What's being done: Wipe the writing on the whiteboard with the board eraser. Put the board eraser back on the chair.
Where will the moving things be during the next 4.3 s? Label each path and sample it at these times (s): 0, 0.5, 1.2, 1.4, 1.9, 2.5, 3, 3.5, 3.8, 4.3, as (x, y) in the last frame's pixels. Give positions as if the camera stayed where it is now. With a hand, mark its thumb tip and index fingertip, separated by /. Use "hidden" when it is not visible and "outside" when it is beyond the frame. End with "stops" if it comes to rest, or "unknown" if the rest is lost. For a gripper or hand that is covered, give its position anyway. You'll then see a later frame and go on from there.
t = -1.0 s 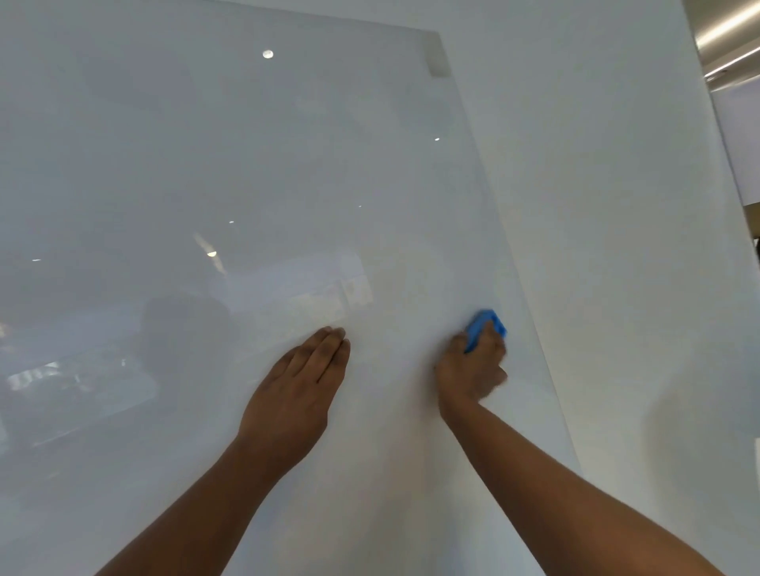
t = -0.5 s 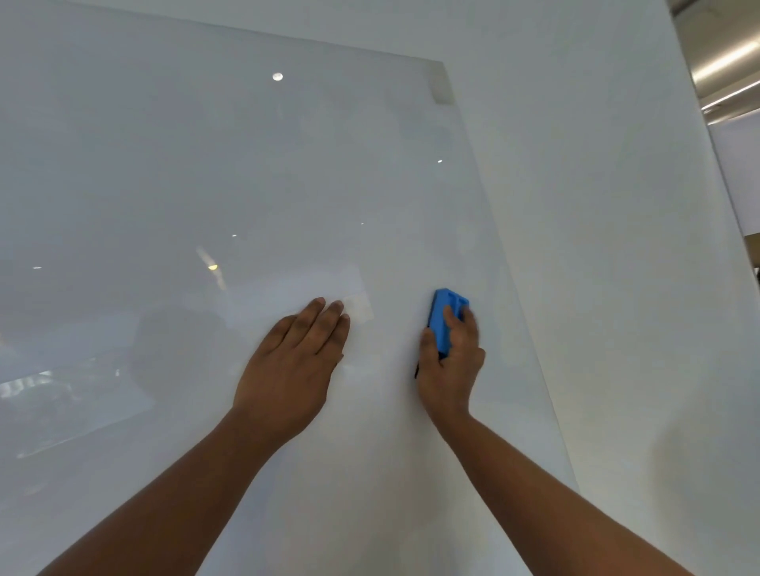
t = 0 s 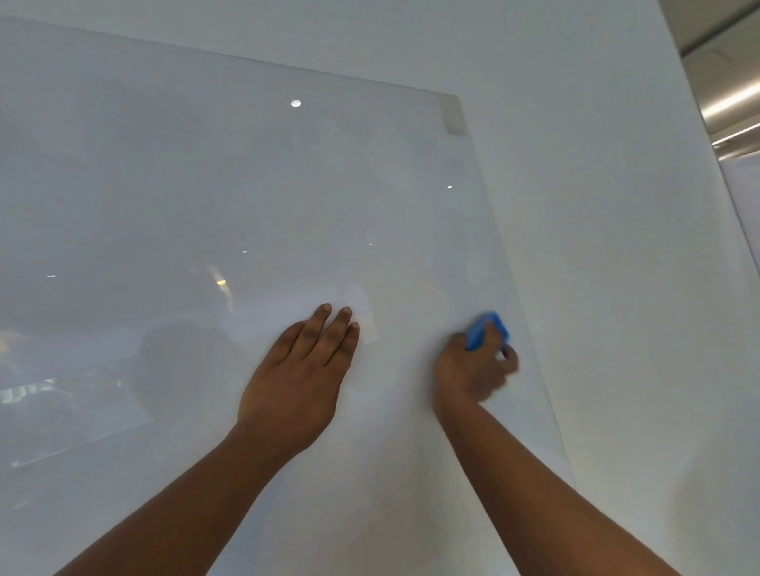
blue board eraser: (486, 334) (304, 232) (355, 251) (463, 284) (474, 366) (473, 390) (30, 358) outside (375, 519) outside
left hand: (327, 366)/(344, 320) (243, 335)/(246, 271) (211, 334)/(210, 261) (229, 340)/(245, 277) (259, 360)/(275, 308) (185, 380)/(204, 334) outside (58, 520)/(75, 455) (358, 563)/(355, 479) outside
right hand: (457, 337)/(480, 325) (289, 261)/(290, 223) (350, 275)/(361, 245) (445, 294)/(466, 280) (460, 381)/(483, 371) (447, 390)/(478, 387) (31, 399)/(27, 350) outside/(141, 559) (380, 550)/(371, 491) outside

